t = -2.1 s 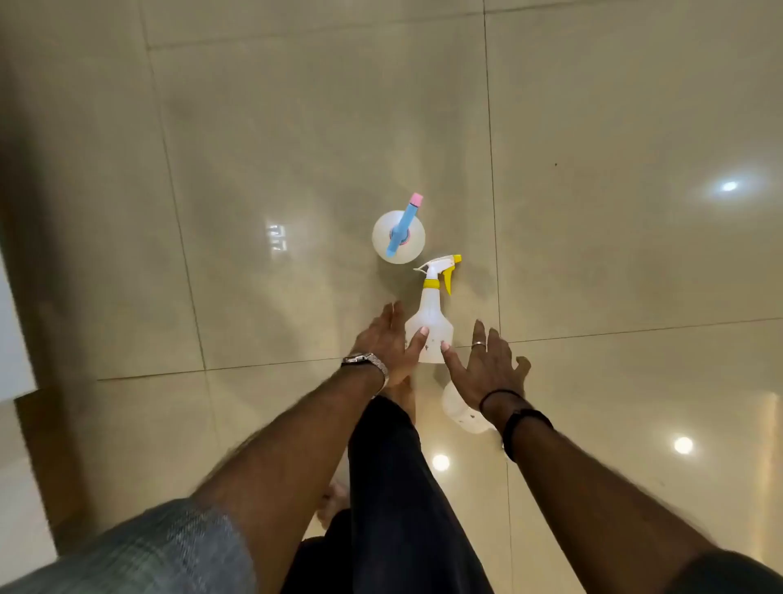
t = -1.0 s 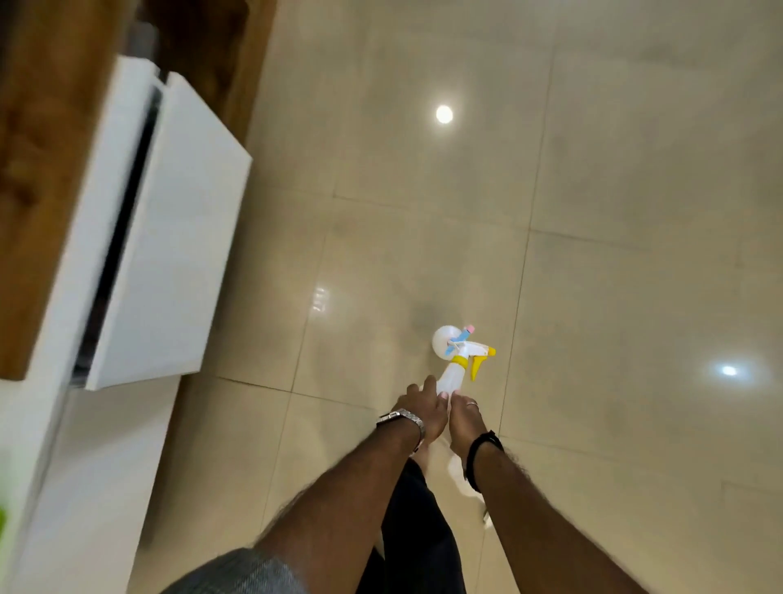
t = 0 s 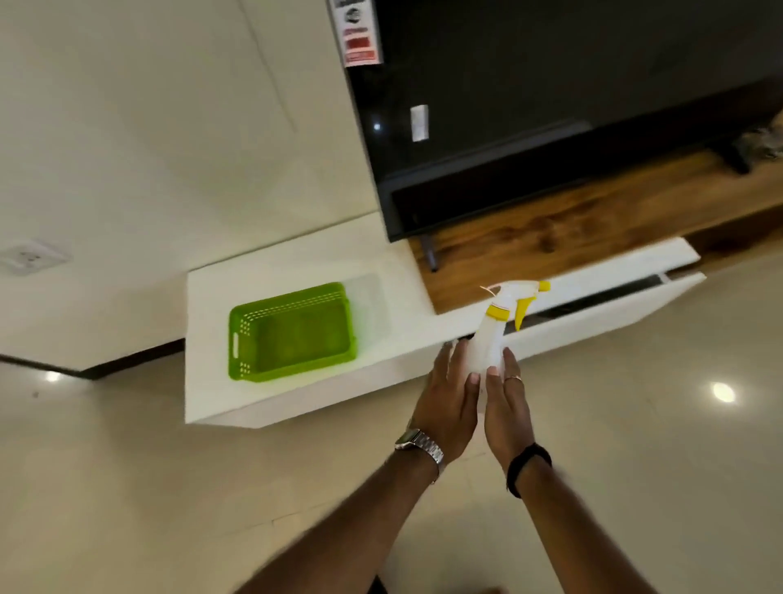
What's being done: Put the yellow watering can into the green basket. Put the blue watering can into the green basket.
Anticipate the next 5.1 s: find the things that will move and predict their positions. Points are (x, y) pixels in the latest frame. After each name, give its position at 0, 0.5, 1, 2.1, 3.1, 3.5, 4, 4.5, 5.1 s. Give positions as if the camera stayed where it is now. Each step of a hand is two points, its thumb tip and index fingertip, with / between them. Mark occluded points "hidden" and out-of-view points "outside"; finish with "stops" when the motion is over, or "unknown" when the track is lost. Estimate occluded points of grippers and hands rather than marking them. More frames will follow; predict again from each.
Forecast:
spray bottle with yellow trigger: (491, 333) (286, 293) (271, 322) (255, 333) (246, 336) stops
left hand: (463, 369)/(455, 335) (265, 324)/(250, 294) (247, 346)/(237, 318) (242, 357)/(227, 335) (440, 507)/(428, 464) outside/(621, 556) outside outside outside
right hand: (484, 363)/(489, 337) (281, 317)/(299, 288) (262, 338)/(269, 321) (242, 342)/(252, 321) (488, 560)/(515, 533) outside outside outside outside

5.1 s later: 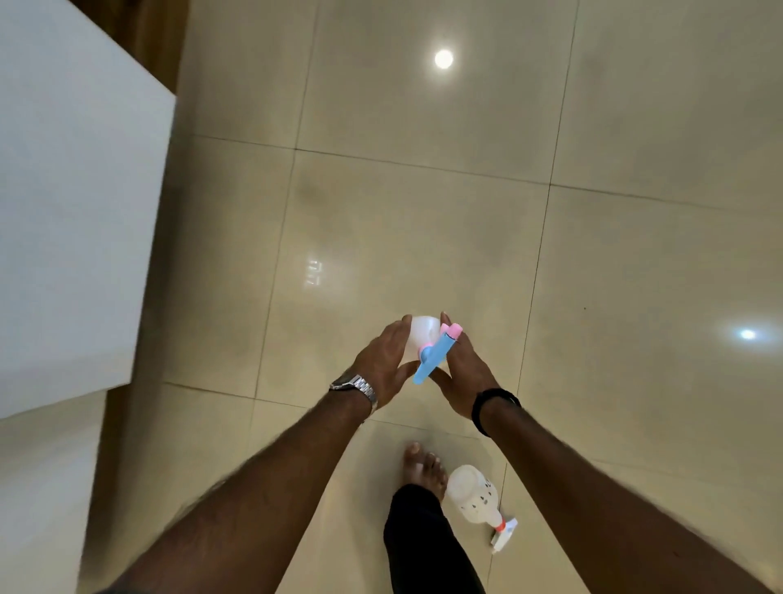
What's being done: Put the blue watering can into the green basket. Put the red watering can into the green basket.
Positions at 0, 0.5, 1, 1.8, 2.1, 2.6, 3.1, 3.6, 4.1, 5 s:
spray bottle with blue and pink head: (427, 343) (246, 291) outside outside outside outside outside outside stops
spray bottle with red collar: (480, 501) (480, 501) (480, 501) (480, 501) (480, 501) (480, 501) (480, 501) (480, 501) (480, 501) (495, 510)
left hand: (414, 360)/(404, 312) (228, 326)/(198, 281) outside outside outside outside outside outside outside (497, 502)/(497, 476)
right hand: (426, 366)/(443, 317) (233, 328)/(243, 259) outside outside outside outside outside outside outside/(114, 552) (498, 517)/(489, 528)

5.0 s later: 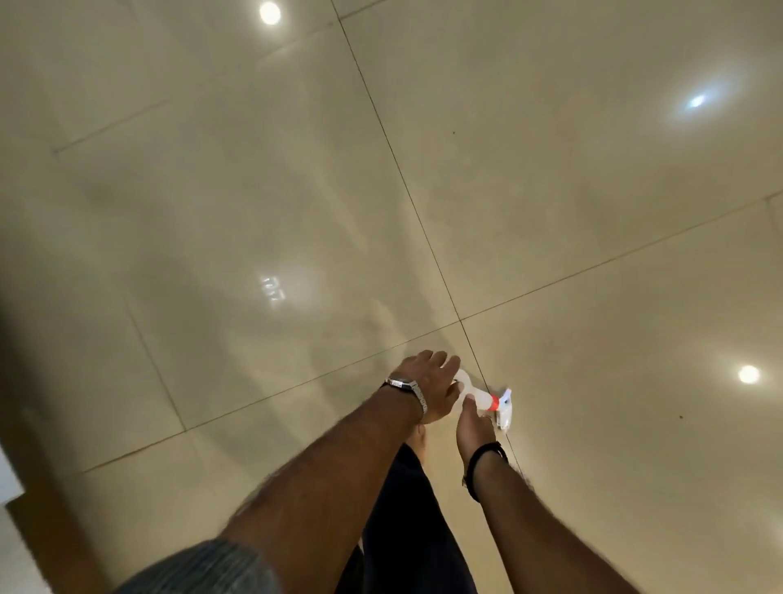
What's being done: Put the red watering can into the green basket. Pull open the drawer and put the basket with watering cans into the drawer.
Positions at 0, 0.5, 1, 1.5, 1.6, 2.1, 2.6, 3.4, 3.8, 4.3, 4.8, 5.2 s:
spray bottle with red collar: (471, 392) (462, 376) (371, 276) outside outside outside outside outside outside stops
left hand: (457, 383)/(452, 358) (446, 376)/(437, 352) (333, 342)/(307, 278) outside outside outside outside outside outside outside outside outside
right hand: (471, 396)/(478, 413) (462, 364)/(441, 377) (348, 284)/(360, 284) outside outside unknown

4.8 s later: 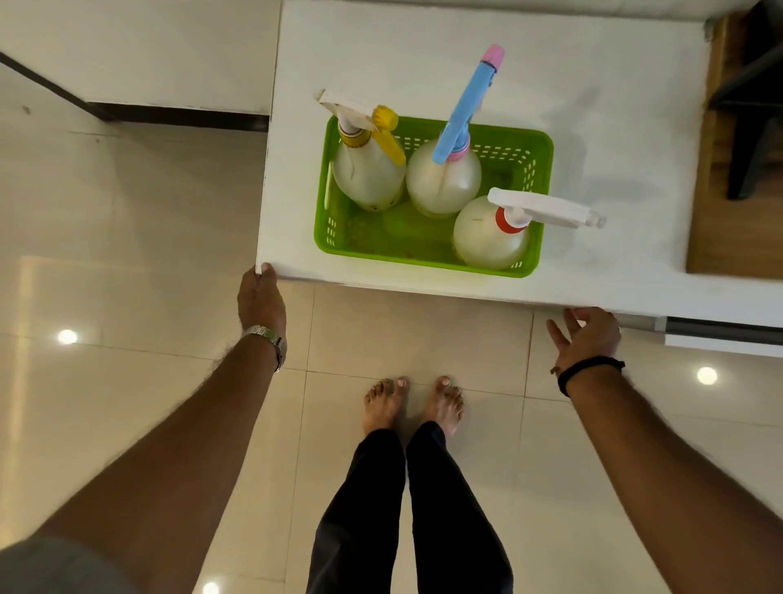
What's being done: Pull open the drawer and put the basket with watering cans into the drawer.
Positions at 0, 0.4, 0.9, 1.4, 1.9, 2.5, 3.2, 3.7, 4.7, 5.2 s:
spray bottle with yellow trigger: (365, 159) (365, 159) (365, 159) (365, 159) (365, 159) (365, 159) (365, 159) (365, 159) (350, 223) (340, 378)
spray bottle with blue and pink head: (447, 165) (447, 165) (447, 165) (447, 165) (447, 165) (447, 165) (447, 165) (447, 165) (432, 229) (407, 382)
spray bottle with red collar: (497, 229) (497, 229) (497, 229) (497, 229) (497, 229) (497, 229) (497, 229) (497, 229) (481, 292) (450, 435)
green plastic basket: (433, 197) (433, 197) (433, 197) (433, 197) (433, 197) (433, 197) (433, 197) (433, 197) (421, 259) (398, 404)
white drawer: (453, 295) (458, 324) (452, 333) (452, 352) (447, 376) (441, 397) (438, 408) stops
left hand: (261, 266)/(269, 267) (291, 325)/(266, 314) (414, 400)/(403, 345) (420, 438)/(403, 381) (413, 488)/(397, 432) (405, 531)/(391, 473) (393, 506)/(381, 473) (300, 257)/(318, 265) (303, 260)/(310, 281) (303, 402)/(316, 395)
right hand: (578, 319)/(579, 307) (575, 338)/(623, 362) (448, 396)/(462, 347) (433, 431)/(453, 382) (428, 484)/(446, 434) (425, 520)/(438, 476) (430, 509)/(441, 480) (532, 295)/(528, 278) (526, 261)/(508, 264) (487, 404)/(481, 392)

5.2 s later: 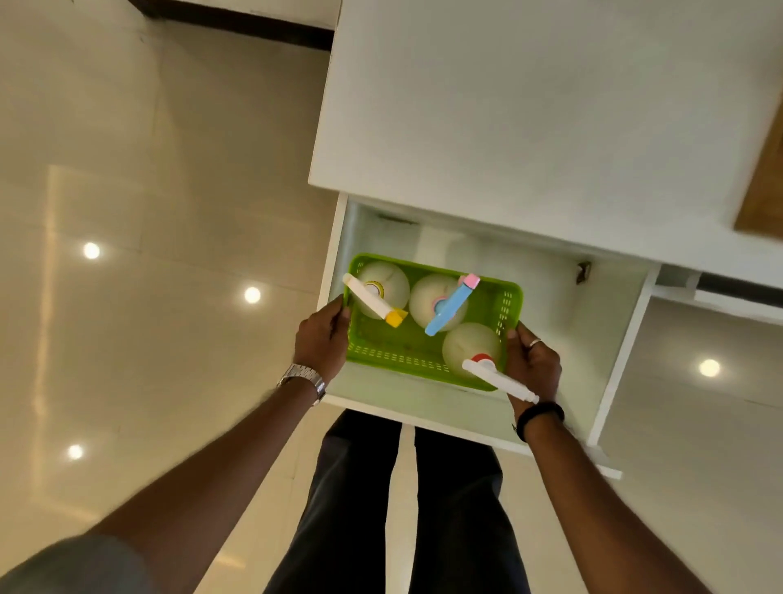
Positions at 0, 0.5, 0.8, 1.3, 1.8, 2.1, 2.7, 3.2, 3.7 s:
spray bottle with yellow trigger: (379, 290) (377, 313) (371, 310) (369, 309) (369, 309) (369, 309) (380, 254) (384, 238) hidden
spray bottle with blue and pink head: (440, 303) (421, 323) (413, 319) (412, 317) (412, 317) (412, 317) (423, 264) (429, 247) hidden
spray bottle with red collar: (475, 354) (446, 359) (436, 355) (435, 353) (435, 353) (435, 353) (448, 302) (453, 284) (467, 236)
green plastic basket: (429, 322) (413, 336) (406, 331) (403, 329) (403, 329) (403, 329) (414, 278) (419, 258) (424, 229)
white drawer: (471, 337) (471, 337) (471, 337) (471, 337) (471, 337) (473, 333) (481, 300) (483, 288) (494, 254)
left hand: (343, 309)/(354, 305) (363, 331)/(370, 317) (362, 325)/(367, 313) (343, 364)/(351, 350) (391, 422)/(388, 405) (377, 410)/(394, 399) (383, 343)/(348, 347) (343, 310)/(399, 318) (367, 238)/(405, 261)
right hand: (512, 332)/(507, 323) (470, 347)/(474, 340) (461, 344)/(464, 337) (479, 358)/(480, 346) (463, 440)/(459, 414) (475, 445)/(464, 412) (498, 378)/(526, 412) (545, 340)/(504, 319) (566, 275)/(513, 277)

